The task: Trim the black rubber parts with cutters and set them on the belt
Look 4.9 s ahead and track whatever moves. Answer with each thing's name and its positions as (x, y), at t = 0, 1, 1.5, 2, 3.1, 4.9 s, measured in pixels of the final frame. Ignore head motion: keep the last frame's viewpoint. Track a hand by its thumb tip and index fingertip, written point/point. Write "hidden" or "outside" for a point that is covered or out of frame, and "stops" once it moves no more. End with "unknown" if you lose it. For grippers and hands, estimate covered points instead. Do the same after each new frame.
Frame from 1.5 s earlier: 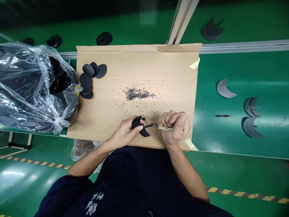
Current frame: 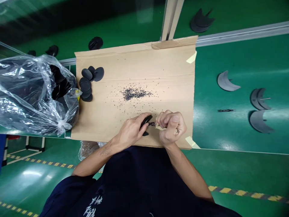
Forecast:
cream-handled cutters: (158, 126) (163, 128) (164, 128) (165, 128) (164, 127) hidden
left hand: (146, 122)/(150, 114) (148, 124)/(150, 114) (148, 123)/(150, 115) (147, 123)/(143, 127) (144, 125)/(140, 128) (147, 124)/(143, 138)

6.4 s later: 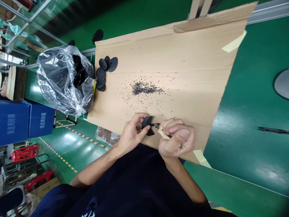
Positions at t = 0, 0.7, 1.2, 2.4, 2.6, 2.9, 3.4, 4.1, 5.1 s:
cream-handled cutters: (161, 131) (162, 131) (163, 131) (228, 135) (219, 130) (210, 125) stops
black curved rubber part with stem: (148, 125) (148, 125) (150, 126) (148, 125) (149, 125) (149, 125) (147, 125) (139, 132) (129, 124)
left hand: (149, 126)/(147, 117) (151, 123)/(147, 123) (152, 123)/(152, 121) (149, 123)/(150, 116) (149, 123)/(150, 118) (150, 123)/(150, 118) (150, 124)/(147, 113) (139, 135)/(138, 130) (129, 117)/(142, 110)
right hand: (183, 127)/(169, 132) (182, 126)/(170, 131) (181, 124)/(170, 131) (224, 138)/(217, 119) (175, 131)/(189, 108) (156, 133)/(158, 117) (154, 125)/(152, 125) (147, 134)/(142, 127) (137, 120)/(138, 123)

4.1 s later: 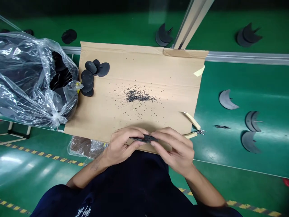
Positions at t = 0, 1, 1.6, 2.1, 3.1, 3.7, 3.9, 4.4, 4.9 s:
black curved rubber part with stem: (145, 139) (134, 132) (133, 133) (131, 147) (140, 137) (137, 143) (136, 142) (142, 141) (146, 139)
left hand: (145, 141)/(144, 137) (135, 125)/(143, 117) (135, 127)/(141, 117) (137, 142)/(134, 142) (145, 139)/(139, 132) (138, 143)/(142, 130) (138, 139)/(139, 130) (132, 147)/(141, 129) (138, 142)/(144, 134)
right hand: (151, 140)/(150, 134) (144, 128)/(142, 130) (142, 130)/(140, 132) (141, 153)/(136, 144) (146, 140)/(148, 140) (146, 139)/(148, 146) (145, 139)/(145, 141) (155, 149)/(144, 138) (145, 143)/(144, 147)

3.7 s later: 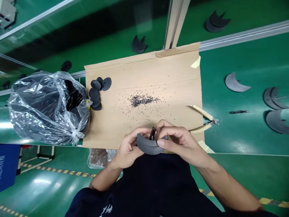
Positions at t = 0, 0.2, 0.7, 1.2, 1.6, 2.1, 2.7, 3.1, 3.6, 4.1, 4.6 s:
black curved rubber part with stem: (149, 145) (148, 144) (153, 142) (157, 140) (161, 149) (159, 149) (157, 165) (155, 172) (155, 170) (158, 174) (155, 181)
left hand: (150, 145)/(151, 132) (149, 141)/(149, 133) (145, 148)/(150, 131) (149, 144)/(154, 134) (148, 143)/(145, 153) (151, 147)/(147, 156) (152, 162)/(147, 180) (153, 176)/(144, 188) (153, 173)/(144, 182) (153, 178)/(143, 189) (149, 181)/(139, 189)
right hand: (157, 138)/(160, 146) (155, 139)/(157, 142) (168, 148)/(154, 138) (156, 143)/(157, 147) (164, 144)/(156, 147) (162, 148)/(156, 150) (161, 158)/(164, 165) (160, 166)/(165, 176) (161, 166)/(161, 173) (162, 167)/(164, 177) (160, 173)/(162, 182)

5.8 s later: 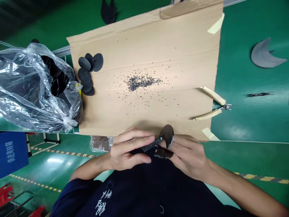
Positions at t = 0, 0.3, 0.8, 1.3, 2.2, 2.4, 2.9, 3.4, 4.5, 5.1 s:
black curved rubber part with stem: (163, 143) (165, 144) (159, 136) (156, 136) (159, 134) (160, 138) (161, 140) (159, 126) (158, 132) (158, 132)
left hand: (151, 158)/(157, 137) (151, 147)/(158, 133) (151, 143)/(155, 132) (150, 137)/(153, 130) (145, 132)/(156, 125) (140, 132)/(159, 128) (143, 132)/(159, 132) (143, 126)/(156, 122) (154, 134)/(158, 127) (140, 132)/(155, 128)
right hand: (162, 146)/(156, 147) (165, 142)/(156, 149) (156, 139)/(163, 156) (155, 133)/(160, 149) (158, 135)/(154, 140) (160, 138)/(155, 142) (157, 139)/(155, 147) (152, 128)/(153, 132) (156, 134)/(158, 133) (156, 132)/(161, 137)

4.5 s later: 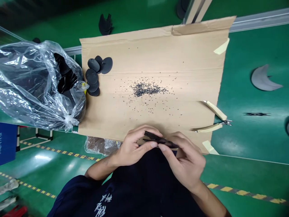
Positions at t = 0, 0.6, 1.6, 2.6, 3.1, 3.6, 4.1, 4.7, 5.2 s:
black curved rubber part with stem: (161, 142) (162, 142) (158, 149) (145, 143) (149, 141) (157, 136) (189, 109) (230, 76) (230, 76)
black curved rubber part with stem: (105, 25) (105, 25) (105, 25) (105, 25) (105, 25) (105, 25) (95, 6) outside (153, 102)
left hand: (158, 143)/(161, 136) (145, 140)/(159, 137) (154, 145)/(157, 138) (135, 123)/(150, 133) (153, 146)/(152, 119) (153, 134)/(164, 118) (102, 25)/(102, 17) (102, 11)/(96, 1) (111, 64)/(116, 62)
right hand: (159, 143)/(161, 142) (159, 142)/(164, 146) (158, 143)/(159, 146) (154, 138)/(156, 136) (159, 130)/(162, 136) (166, 121)/(169, 130) unknown

